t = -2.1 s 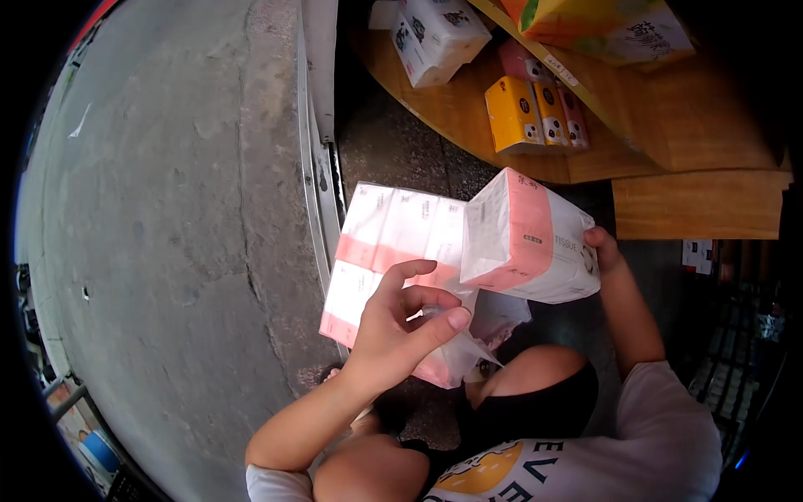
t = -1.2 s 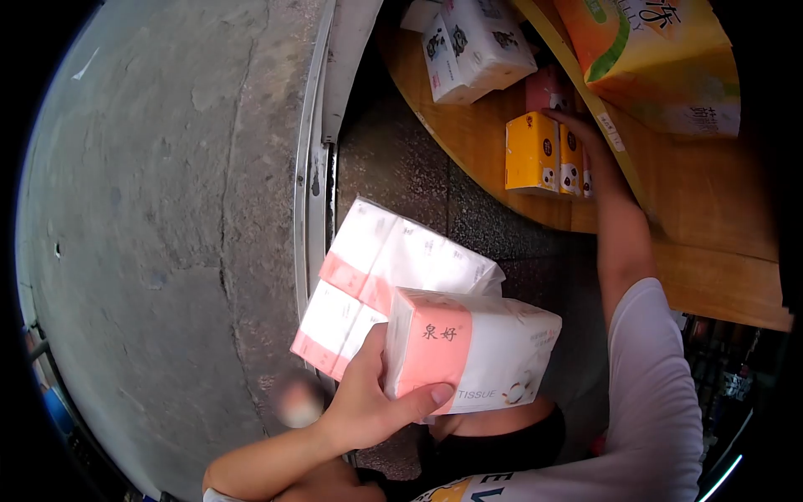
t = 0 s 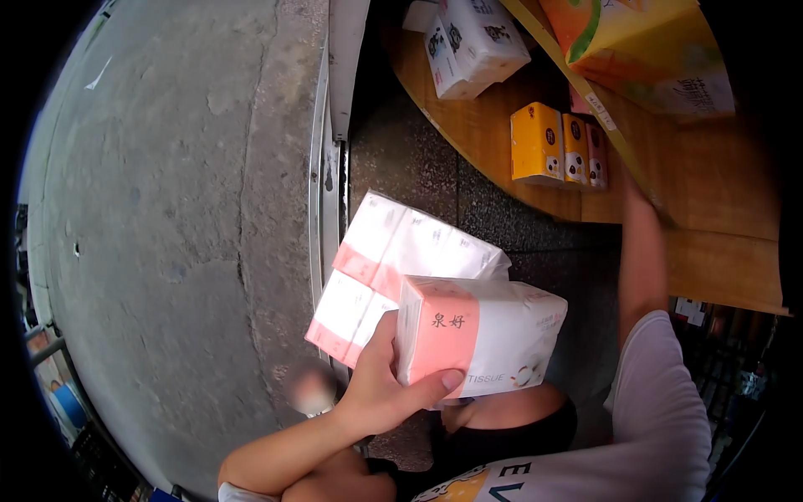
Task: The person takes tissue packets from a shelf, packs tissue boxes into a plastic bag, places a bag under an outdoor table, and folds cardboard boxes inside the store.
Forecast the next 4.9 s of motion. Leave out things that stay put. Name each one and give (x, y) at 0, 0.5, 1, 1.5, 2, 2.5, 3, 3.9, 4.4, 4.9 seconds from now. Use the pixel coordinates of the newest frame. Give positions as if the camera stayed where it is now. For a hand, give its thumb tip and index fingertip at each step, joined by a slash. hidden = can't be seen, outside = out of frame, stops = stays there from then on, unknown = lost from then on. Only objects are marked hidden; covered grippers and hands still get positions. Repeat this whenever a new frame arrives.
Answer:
translucent plastic tissue bag: (395, 270) (407, 277) (406, 285) (432, 324) (394, 301) (391, 275) (434, 330) (456, 380) (408, 356) (528, 397)
pink cartoon tissue pack: (581, 100) (590, 145) (597, 160) stops
white and peach tissue pack: (481, 336) (488, 345) (509, 337) (552, 128) (550, 81) (545, 77) (570, 92) stops
white and peach tissue pack: hidden hidden hidden hidden hidden hidden (434, 387) (425, 427) (399, 420) (495, 441)
left hand: (458, 375)/(431, 320) (467, 378)/(444, 322) (448, 356)/(448, 323) (446, 393)/(447, 370) (412, 398)/(409, 377) (400, 411)/(392, 385) (386, 418)/(377, 429) (356, 435)/(390, 447) (271, 426)/(305, 400) (428, 480)/(502, 448)
right hand: (597, 118)/(605, 113) (591, 173)/(610, 161) (577, 352)/(526, 282) (566, 139)/(578, 129) (557, 40)/(579, 42) (541, 66)/(563, 57) (518, 365)/(489, 361) (395, 337)/(416, 345) (373, 335)/(363, 314) (549, 395)/(550, 391)

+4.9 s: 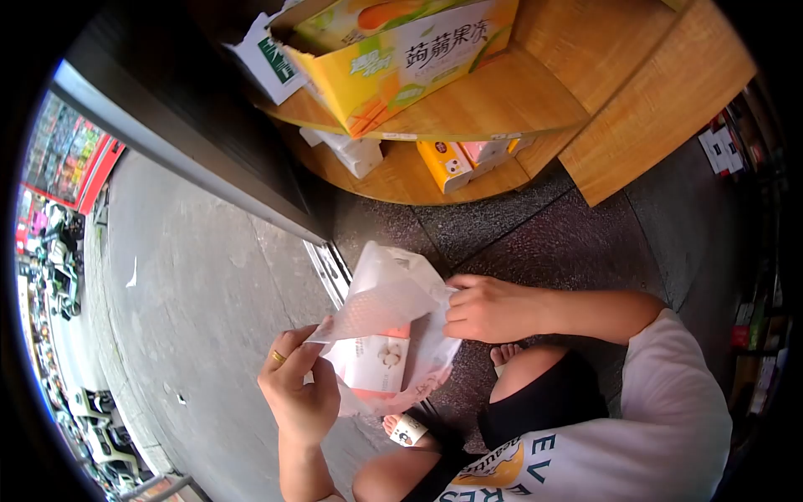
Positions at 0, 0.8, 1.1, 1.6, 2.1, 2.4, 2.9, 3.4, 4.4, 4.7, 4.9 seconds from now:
translucent plastic tissue bag: (389, 329) (479, 290) (462, 281) (443, 286) (441, 271) (431, 267) (427, 302) (442, 285) (427, 283) (433, 287) (433, 277)
white and peach tissue pack: (379, 358) (493, 259) (480, 274) (465, 289) (457, 294) (453, 289) (426, 300) (423, 165) (397, 126) (386, 132) (386, 132)
left hand: (313, 359)/(323, 336) (451, 244)/(472, 215) (448, 247)/(457, 210) (392, 292)/(402, 260) (461, 319)/(435, 267) (453, 329)/(425, 268) (398, 301)/(407, 276) (449, 316)/(435, 282) (438, 315)/(434, 276) (431, 317)/(426, 277) (426, 315)/(414, 278)
right hand: (465, 332)/(465, 329) (530, 318)/(521, 313) (460, 260)/(442, 234) (498, 271)/(472, 247) (490, 288)/(450, 264) (488, 311)/(458, 245) (475, 306)/(428, 243) (438, 147)/(442, 137) (387, 129)/(401, 100) (412, 277)/(410, 269) (441, 298)/(434, 277)

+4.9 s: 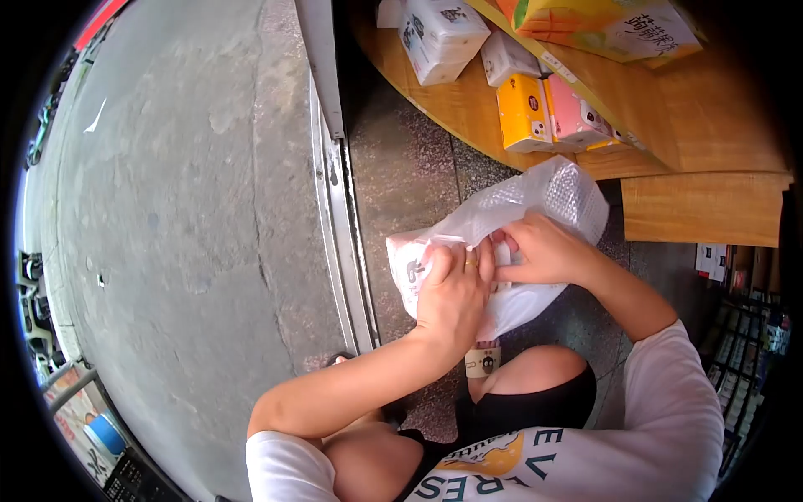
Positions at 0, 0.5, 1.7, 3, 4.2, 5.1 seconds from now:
translucent plastic tissue bag: (502, 245) (506, 252) (488, 257) hidden (475, 236) (505, 238)
white and peach tissue pack: (499, 264) (530, 303) (509, 58) (497, 59) stops
white and peach tissue pack: hidden hidden (472, 258) (472, 258) (456, 253) (494, 276)
left hand: (471, 285)/(479, 235) (498, 328)/(526, 272) (449, 293)/(448, 254) unknown
right hand: (503, 273)/(499, 244) (558, 325)/(533, 254) (524, 51)/(535, 38) (521, 139)/(515, 99) (481, 257)/(462, 219) (547, 331)/(555, 282)

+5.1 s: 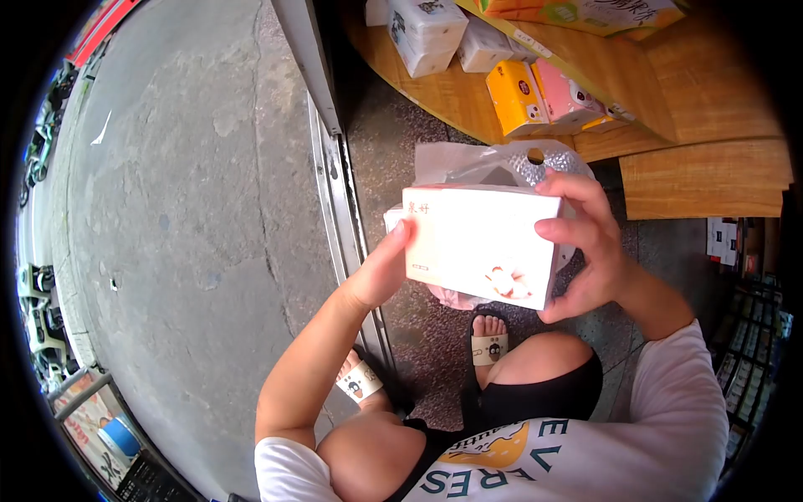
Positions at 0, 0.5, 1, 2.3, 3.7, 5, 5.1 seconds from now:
translucent plastic tissue bag: (489, 207) (472, 222) (485, 260) (477, 242) (490, 229) (464, 270) (484, 261)
white and peach tissue pack: (481, 245) (496, 243) (519, 112) (510, 38) hidden hidden hidden
white and peach tissue pack: hidden hidden (479, 250) (479, 250) (480, 239) (536, 242) (565, 177)
left hand: (419, 227)/(449, 221) (452, 237)/(450, 224) (446, 261)/(441, 257) (440, 254)/(433, 244) (447, 263)/(453, 225) (440, 222)/(459, 240) (444, 227)/(453, 243)
right hand: (536, 296)/(529, 234) (559, 252)/(533, 190) (545, 134)/(560, 118) (502, 7)/outside (504, 248)/(485, 205) (597, 226)/(552, 203) (614, 176)/(576, 168)

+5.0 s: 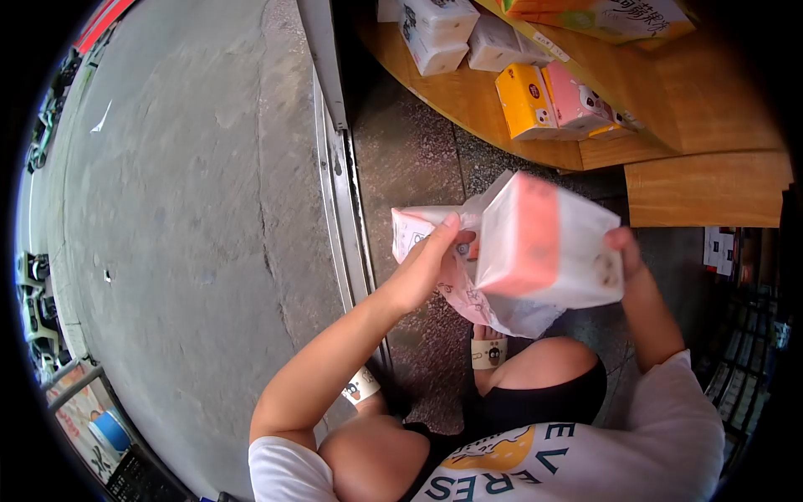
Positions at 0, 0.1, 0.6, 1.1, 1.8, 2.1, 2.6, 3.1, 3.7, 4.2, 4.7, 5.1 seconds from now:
translucent plastic tissue bag: (474, 270) (494, 262) (494, 265) (487, 253) (494, 225) (495, 226) (507, 242) (494, 260) (521, 254) (507, 248) (509, 288) (510, 279)
white and peach tissue pack: (548, 243) (578, 180) (506, 40) (524, 42) hidden hidden hidden hidden hidden hidden hidden hidden
white and peach tissue pack: hidden (494, 247) (494, 247) hidden hidden hidden (493, 256) (489, 271) (495, 256) (497, 284) (493, 239) (525, 202)
left hand: (453, 220)/(468, 240) (455, 226)/(461, 243) (479, 270)/(462, 259) (472, 270)/(460, 253) (465, 259)/(478, 232) (473, 266)/(483, 234) (467, 272)/(480, 246) (463, 294)/(466, 272) (483, 266)/(463, 245) (464, 279)/(460, 246) (439, 236)/(457, 214) (431, 211)/(459, 214)
right hand: (609, 229)/(564, 206) (625, 181)/(587, 172) (514, 33)/(534, 20) (518, 38)/(532, 31) (487, 230)/(475, 214) (474, 254)/(471, 218) (498, 259)/(487, 230) (479, 278)/(472, 255) (501, 293)/(505, 220) (555, 299)/(522, 219) (543, 247)/(513, 197) (574, 196)/(539, 174)

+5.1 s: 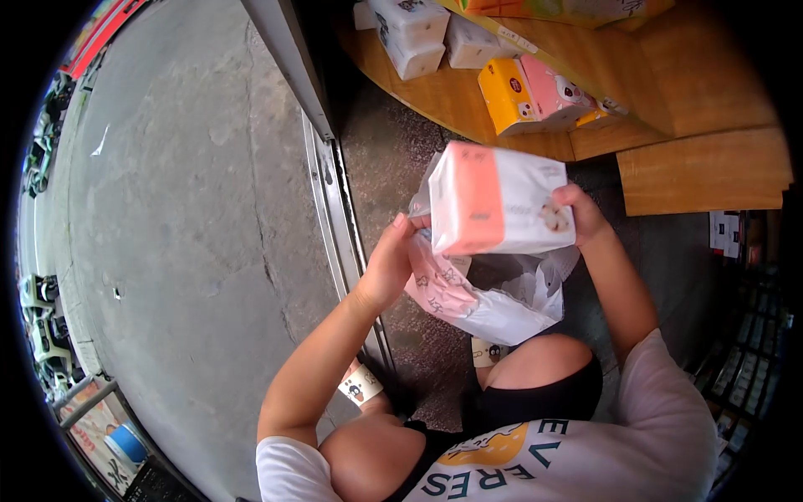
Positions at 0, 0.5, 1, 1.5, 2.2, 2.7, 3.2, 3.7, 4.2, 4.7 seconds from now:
translucent plastic tissue bag: (492, 279) (476, 260) (466, 258) (478, 260) (454, 261) (481, 260) (478, 272) (461, 268) (471, 286) (464, 283)
white and peach tissue pack: (502, 201) (484, 58) (471, 22) (474, 33) stops
white and peach tissue pack: hidden hidden hidden hidden (413, 262) (457, 264) (483, 216) (487, 173) (460, 207) (457, 220)
left hand: (407, 217)/(440, 217) (439, 249)/(451, 245) (448, 261)/(452, 246) (455, 273)/(460, 230) (451, 280)/(448, 226) (429, 257)/(440, 231) (416, 253)/(438, 214) (431, 251)/(417, 215) (388, 209)/(434, 220) (440, 239)/(441, 235)
right hand: (554, 191)/(519, 170) (490, 76)/(525, 59) (463, 23)/(491, 17) (485, 271)/(479, 251) (434, 279)/(432, 241) (482, 283)/(465, 262) (527, 248)/(532, 190) (542, 165)/(505, 159) (505, 256)/(513, 212) (497, 234)/(480, 178)

